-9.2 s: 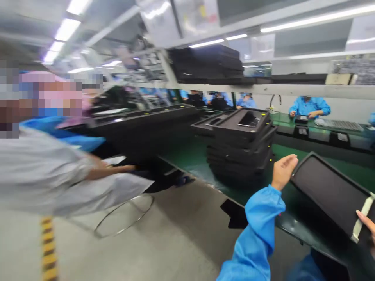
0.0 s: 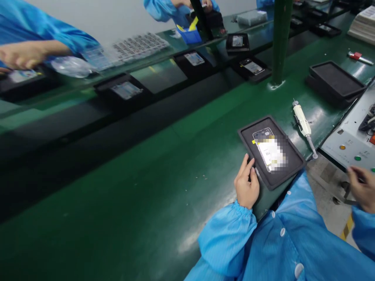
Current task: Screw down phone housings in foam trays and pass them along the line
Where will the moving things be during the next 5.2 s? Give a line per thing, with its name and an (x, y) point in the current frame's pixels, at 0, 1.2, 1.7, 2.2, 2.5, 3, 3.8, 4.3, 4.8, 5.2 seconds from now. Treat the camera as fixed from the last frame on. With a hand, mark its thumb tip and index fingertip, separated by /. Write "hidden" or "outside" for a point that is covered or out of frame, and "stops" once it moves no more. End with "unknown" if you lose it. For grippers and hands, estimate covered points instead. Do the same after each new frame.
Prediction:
black foam tray: (271, 151) (269, 152) (261, 156) outside outside hidden hidden hidden hidden hidden
black foam tray: hidden hidden hidden hidden hidden (246, 72) (265, 116) (269, 167) stops
phone housing with yellow tab: (270, 150) (269, 146) (259, 151) outside outside hidden hidden hidden hidden hidden
phone housing with yellow tab: hidden hidden hidden hidden hidden (247, 72) (272, 107) (280, 167) (279, 160) (280, 154)
left hand: (252, 168)/(255, 158) (253, 168)/(252, 157) (247, 185)/(230, 164) outside outside (251, 101)/(246, 98) (262, 138)/(259, 136) (259, 168)/(253, 160) (253, 165)/(256, 164) (273, 157)/(272, 153)
right hand: (347, 171)/(347, 169) (282, 140)/(283, 127) (284, 164)/(286, 148) (238, 212)/(235, 188) (257, 187)/(254, 175) (259, 164)/(262, 161) (284, 167)/(277, 167) (287, 161)/(281, 153) (288, 162)/(280, 153) (304, 147)/(304, 139)

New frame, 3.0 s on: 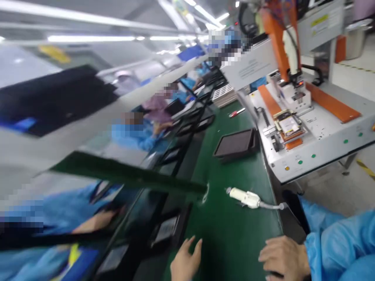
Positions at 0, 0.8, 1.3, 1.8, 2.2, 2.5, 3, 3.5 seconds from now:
black foam tray: (165, 231) (211, 256) outside stops
phone housing with yellow tab: (166, 229) (203, 250) outside outside outside outside outside outside
phone housing with yellow tab: (288, 125) (288, 125) (288, 125) (288, 125) (288, 125) (288, 125) (287, 118) outside
left hand: (198, 240)/(194, 239) (233, 273)/(232, 267) outside outside (259, 274)/(256, 268) unknown
right hand: outside/(265, 275) (275, 265)/(272, 273) (275, 245)/(265, 243) (278, 242)/(266, 242) (268, 218)/(262, 209) (287, 132)/(291, 127) (295, 122)/(293, 118) outside

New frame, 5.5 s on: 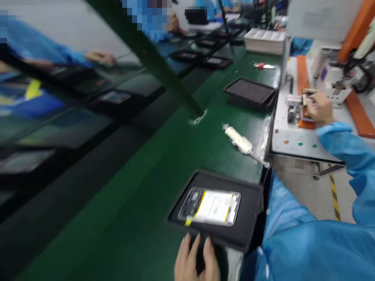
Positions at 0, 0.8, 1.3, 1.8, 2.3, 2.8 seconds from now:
phone housing with yellow tab: (210, 207) (210, 207) (210, 207) (205, 213) (208, 206) (210, 200)
left hand: (210, 240)/(202, 231) (214, 238)/(205, 229) (213, 238)/(206, 229) (205, 246)/(201, 230) stops
right hand: (308, 104)/(311, 103) (311, 148)/(318, 158) (270, 174)/(274, 175) (228, 218)/(227, 201) (223, 224)/(223, 201) (225, 188)/(224, 187)

